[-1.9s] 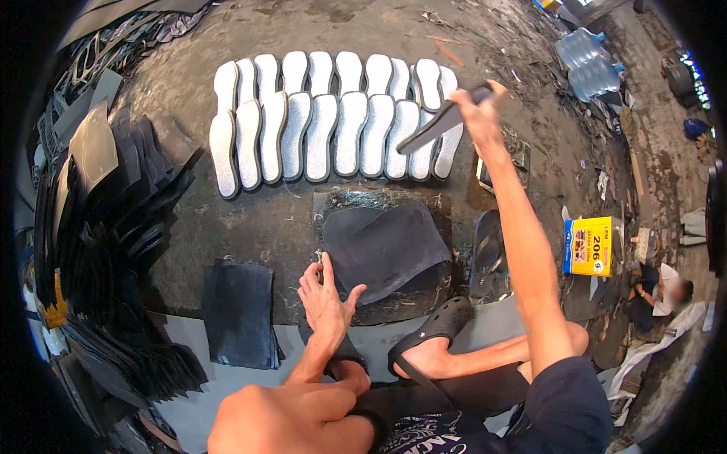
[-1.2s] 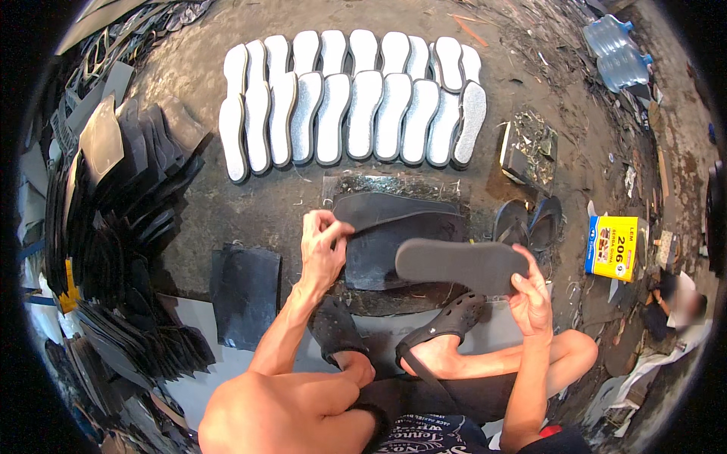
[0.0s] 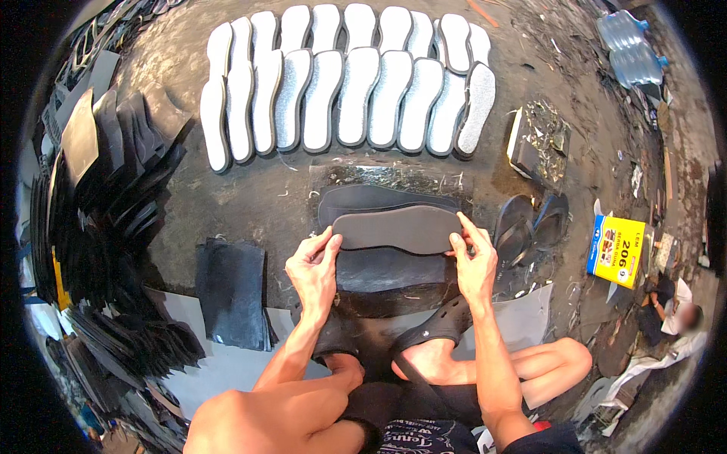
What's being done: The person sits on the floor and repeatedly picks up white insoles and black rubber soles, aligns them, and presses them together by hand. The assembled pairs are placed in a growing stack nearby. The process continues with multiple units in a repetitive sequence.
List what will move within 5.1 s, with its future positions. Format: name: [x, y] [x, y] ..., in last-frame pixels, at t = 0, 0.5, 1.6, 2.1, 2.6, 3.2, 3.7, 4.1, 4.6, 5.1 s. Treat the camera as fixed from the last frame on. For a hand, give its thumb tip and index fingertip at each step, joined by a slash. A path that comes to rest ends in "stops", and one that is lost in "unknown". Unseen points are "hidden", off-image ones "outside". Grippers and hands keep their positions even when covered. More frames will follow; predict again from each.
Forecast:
black rubber sheet: [395, 261] [395, 261] [395, 261] [395, 261] [393, 259] [386, 253] [389, 265] [395, 247] [405, 251] [387, 239]
white and black insole: [398, 229] [396, 227] [395, 233] [396, 231] [399, 233] [394, 232] [394, 232] [396, 225] [389, 215] [382, 206]
white and black insole: [456, 42] [456, 42] [447, 40] [448, 19] [459, 7] [379, 279] [485, 227] [538, 222] [427, 235] [393, 256]
left hand: [339, 239]/[330, 228] [340, 235]/[330, 228] [342, 239]/[331, 244] [343, 235]/[332, 241] [340, 218]/[334, 220] [337, 255]/[326, 233] [366, 283]/[380, 268] [382, 242]/[378, 237] [370, 274]/[369, 239] [337, 264]/[329, 253]
right hand: [453, 235]/[459, 214] [448, 230]/[454, 220] [434, 55]/[461, 53] [447, 22]/[473, 1] [508, 25]/[496, 32] [424, 287]/[426, 278] [505, 271]/[505, 261] [543, 277]/[541, 266] [495, 238]/[489, 223] [451, 240]/[452, 227]

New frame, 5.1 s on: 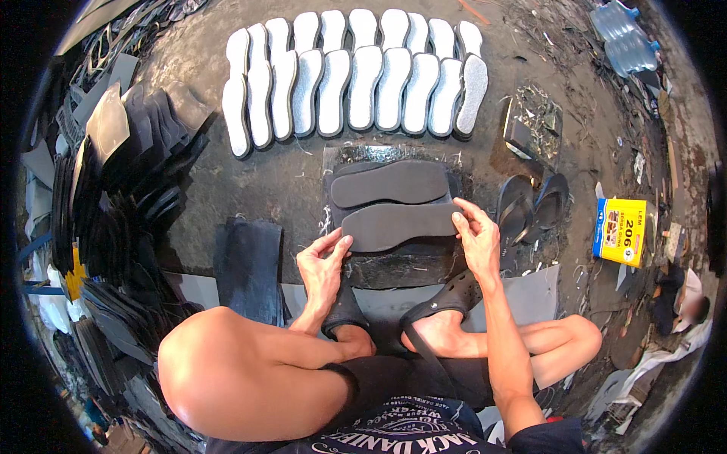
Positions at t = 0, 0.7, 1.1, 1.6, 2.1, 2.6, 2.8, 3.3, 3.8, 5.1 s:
black rubber sheet: [395, 216] [395, 216] [395, 216] [394, 210] [389, 184] [399, 236] [396, 237] [405, 248] [99, 314] hidden
white and black insole: [390, 184] [390, 184] [390, 184] [390, 184] [383, 165] hidden hidden hidden hidden hidden
white and black insole: [400, 224] [397, 222] [395, 221] [396, 220] [396, 195] hidden hidden hidden hidden hidden
black rubber sheet: [249, 270] [249, 270] [249, 270] [249, 270] [249, 270] [249, 270] [249, 270] [249, 270] [249, 270] [257, 249]
left hand: [349, 238]/[341, 229] [343, 232]/[336, 223] [343, 231]/[335, 222] [346, 233]/[334, 215] [362, 234]/[372, 205] [380, 237]/[379, 205] [400, 207]/[396, 194] [375, 254]/[373, 227] [104, 349]/[110, 338] [234, 234]/[230, 241]
right hand: [455, 213]/[455, 202] [449, 216]/[451, 208] [443, 214]/[451, 206] [445, 215]/[457, 214] [468, 203]/[457, 198] [425, 199]/[428, 202] [424, 192]/[425, 199] [436, 182]/[437, 197] [423, 183]/[415, 185] [271, 233]/[263, 222]

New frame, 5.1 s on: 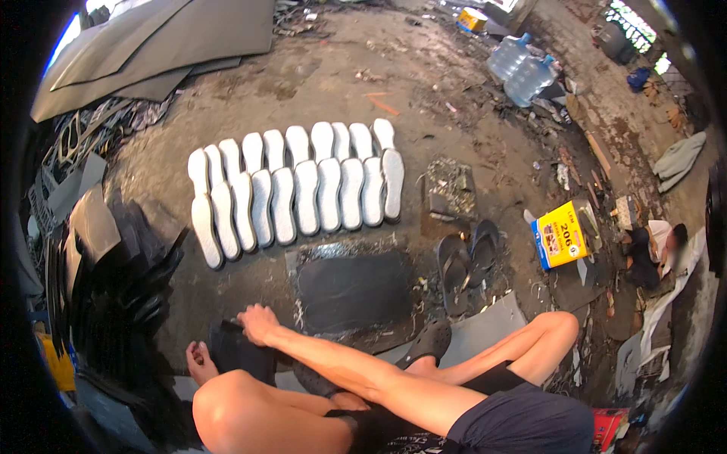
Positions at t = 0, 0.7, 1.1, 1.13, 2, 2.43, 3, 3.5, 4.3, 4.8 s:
black rubber sheet: [241, 346] [290, 355] [351, 291] [354, 292] [359, 293] [359, 293] [362, 293] [366, 304] [362, 300] [358, 286]
white and black insole: [393, 184] [393, 184] [393, 184] [393, 184] [397, 174] [410, 182] [458, 256] [455, 275] [470, 260] [390, 295]
left hand: [218, 334]/[215, 341] [222, 320]/[223, 330] [196, 320]/[191, 323] [191, 318]/[185, 320] [336, 320]/[317, 290] unknown
right hand: [251, 330]/[242, 321] [281, 380]/[275, 376] [405, 288]/[404, 280] [407, 284]/[407, 276] [383, 198]/[410, 187] [393, 196]/[399, 200] [433, 252]/[441, 235] [463, 279]/[452, 275] [509, 263]/[492, 255] [431, 288]/[435, 271]

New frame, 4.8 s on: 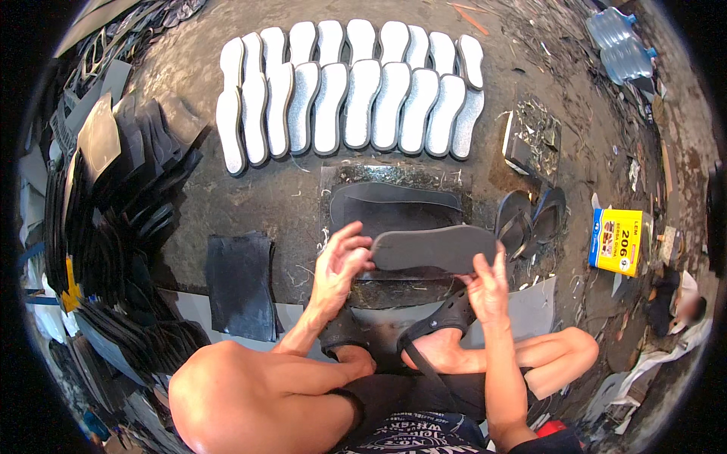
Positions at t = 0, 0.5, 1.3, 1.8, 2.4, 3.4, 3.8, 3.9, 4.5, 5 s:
black rubber sheet: [400, 227] [400, 227] [400, 227] [400, 227] [400, 227] [400, 227] [414, 241] [410, 234] [403, 241] [394, 233]
white and black insole: [434, 250] [406, 225] [406, 221] [398, 219] [402, 224] [404, 207] stops
white and black insole: [470, 61] [470, 61] [470, 61] [470, 61] [470, 56] [510, 157] [560, 247] [570, 254] [526, 241] [405, 260]
left hand: [361, 249]/[356, 226] [349, 227]/[343, 219] [349, 221]/[336, 223] [350, 228]/[357, 216] [357, 237]/[364, 221] [372, 239]/[360, 204] [404, 257]/[406, 239] [402, 244]/[403, 233] [396, 272]/[401, 248] [346, 246]/[335, 231]
right hand: [482, 257]/[491, 235] [456, 238]/[464, 223] [455, 232]/[469, 226] [437, 170]/[449, 170] [466, 73]/[480, 83] [528, 204]/[531, 185] [554, 274]/[553, 258] [560, 279]/[557, 262] [537, 255]/[535, 237] [446, 259]/[453, 249]

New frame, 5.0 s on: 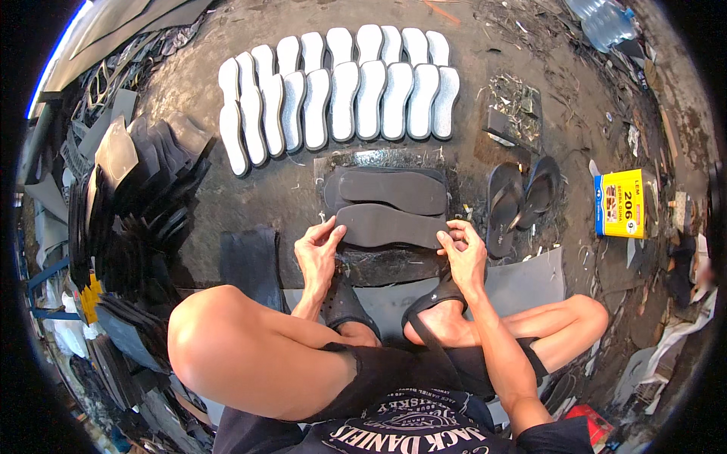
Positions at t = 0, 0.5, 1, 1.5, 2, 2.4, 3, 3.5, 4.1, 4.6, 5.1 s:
black rubber sheet: [390, 216] [390, 216] [390, 216] [392, 213] [396, 210] [219, 201] [118, 327] stops
black rubber sheet: [251, 264] [251, 264] [251, 264] [251, 264] [251, 264] [251, 264] [251, 264] [251, 264] [248, 290] [254, 286] [259, 273]
left hand: [344, 228]/[335, 216] [343, 227]/[334, 214] [342, 225]/[333, 214] [345, 224]/[333, 223] [355, 232]/[347, 227] [200, 275]/[178, 263] [211, 327]/[195, 320] [251, 302]/[241, 317] [254, 305]/[247, 305] [257, 306]/[251, 310] [260, 305]/[251, 307]
right hand: [440, 233]/[448, 223] [441, 234]/[446, 225] [439, 234]/[444, 226] [437, 236]/[454, 232] [443, 230]/[453, 223] [426, 224]/[427, 224] [415, 233]/[417, 227] [311, 278]/[293, 262] [275, 246]/[250, 236] [278, 251]/[258, 246] [279, 256]/[271, 254]

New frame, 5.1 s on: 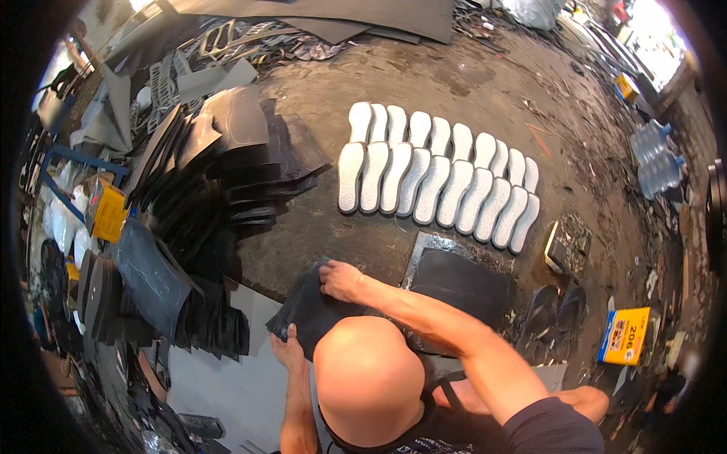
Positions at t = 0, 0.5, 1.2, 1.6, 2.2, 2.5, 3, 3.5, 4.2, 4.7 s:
black rubber sheet: [312, 301] [400, 335] [476, 309] [481, 303] [481, 303] [481, 303] [481, 303] [474, 312] [532, 309] [458, 312]
white and black insole: [350, 177] [350, 177] [350, 172] [358, 197] [356, 205] [365, 206] [354, 209] [350, 217] stops
white and black insole: [359, 121] [359, 121] [359, 121] [359, 121] [357, 127] [376, 75] [410, 119] [373, 273] [468, 293] [458, 289]
left hand: [292, 328]/[278, 325] [294, 334]/[275, 335] [365, 196]/[324, 186] [367, 221]/[343, 216] [384, 220]/[365, 193] [385, 210]/[372, 189] [367, 201]/[351, 182] [378, 271]/[365, 248] [453, 281]/[457, 266] [415, 307]/[405, 302]
right hand: [338, 295]/[329, 289] [423, 350]/[412, 337] [473, 301]/[478, 303] [391, 171]/[396, 165] [362, 157]/[348, 139] [375, 71]/[371, 58] [421, 172]/[404, 147] [468, 291]/[484, 268] [554, 312]/[567, 291] [504, 309]/[506, 304]

